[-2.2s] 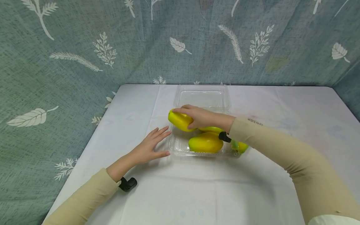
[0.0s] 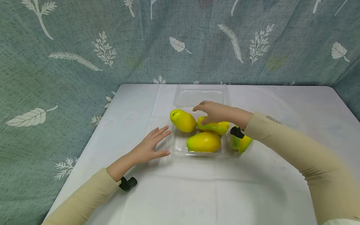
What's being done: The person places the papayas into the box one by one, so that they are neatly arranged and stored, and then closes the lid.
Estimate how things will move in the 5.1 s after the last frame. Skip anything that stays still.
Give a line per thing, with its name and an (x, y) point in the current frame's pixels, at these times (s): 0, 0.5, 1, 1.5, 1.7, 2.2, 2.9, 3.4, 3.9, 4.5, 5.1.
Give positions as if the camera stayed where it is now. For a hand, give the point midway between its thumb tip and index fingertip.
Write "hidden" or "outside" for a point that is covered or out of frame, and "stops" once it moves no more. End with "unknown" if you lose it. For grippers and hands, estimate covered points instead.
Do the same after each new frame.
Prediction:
yellow papaya: (183, 121) (183, 121) (183, 121) (183, 121) (183, 121) (183, 121) (183, 121) (183, 121) (183, 121) (181, 130) (182, 131)
right hand: (190, 118) (200, 123) (202, 124) (204, 121) (205, 120) (208, 121) (209, 122) (209, 122) (190, 122) (176, 129) (177, 130)

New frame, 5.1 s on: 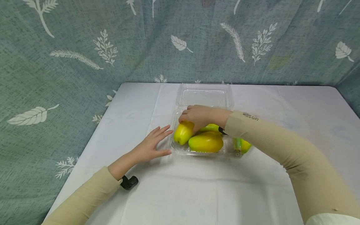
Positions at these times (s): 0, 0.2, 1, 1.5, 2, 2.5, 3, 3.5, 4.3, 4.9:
yellow papaya: (184, 131) (184, 132) (183, 120) (184, 119) (185, 120) stops
yellow-green papaya: (242, 145) (242, 145) (242, 145) (242, 145) (242, 145) (242, 145) (242, 145) (242, 145) (248, 136) (254, 136)
right hand: (178, 129) (178, 130) (177, 119) (178, 119) (181, 121) (182, 110) (206, 104) (232, 117) (242, 137) (248, 138)

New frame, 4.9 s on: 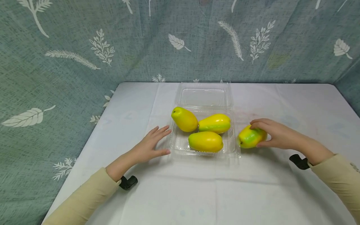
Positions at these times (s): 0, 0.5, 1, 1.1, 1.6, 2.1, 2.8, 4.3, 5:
yellow-green papaya: (252, 136) (257, 134) (260, 128) (261, 126) (258, 118) (248, 113) (214, 110) (178, 125) (175, 135)
right hand: (246, 137) (250, 135) (255, 128) (255, 126) (254, 118) (243, 111) (210, 107) (173, 123) (169, 134)

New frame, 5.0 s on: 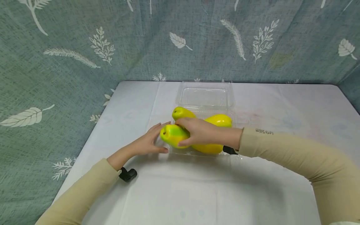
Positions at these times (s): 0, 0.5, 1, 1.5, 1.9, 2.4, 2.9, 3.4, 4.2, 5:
yellow papaya: (209, 148) (209, 148) (209, 148) (209, 148) (209, 148) (209, 148) (217, 147) (218, 146) (219, 144) (216, 143)
yellow-green papaya: (176, 136) (175, 138) (180, 139) (182, 140) stops
right hand: (170, 135) (169, 137) (172, 137) (175, 138) (176, 137) (185, 132) (201, 140) (206, 143) (210, 139) (211, 139)

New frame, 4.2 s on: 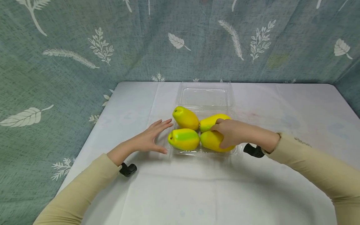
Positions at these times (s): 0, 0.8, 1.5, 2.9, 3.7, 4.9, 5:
right hand: (209, 138) (209, 138) (208, 140) (209, 123) (209, 120) (231, 90) (231, 91)

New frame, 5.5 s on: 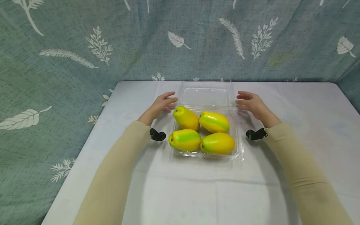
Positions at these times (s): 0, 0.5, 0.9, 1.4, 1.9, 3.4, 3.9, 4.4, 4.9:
clear plastic box with hinged lid: (206, 121) (206, 120) (206, 120) (206, 117) (207, 118) (206, 133) stops
left hand: (170, 95) (173, 99) (172, 98) (169, 93) (163, 84) (158, 144) (159, 148) (164, 155) (166, 157)
right hand: (230, 96) (228, 100) (228, 97) (231, 86) (240, 77) (240, 143) (236, 147) (234, 149) (234, 144)

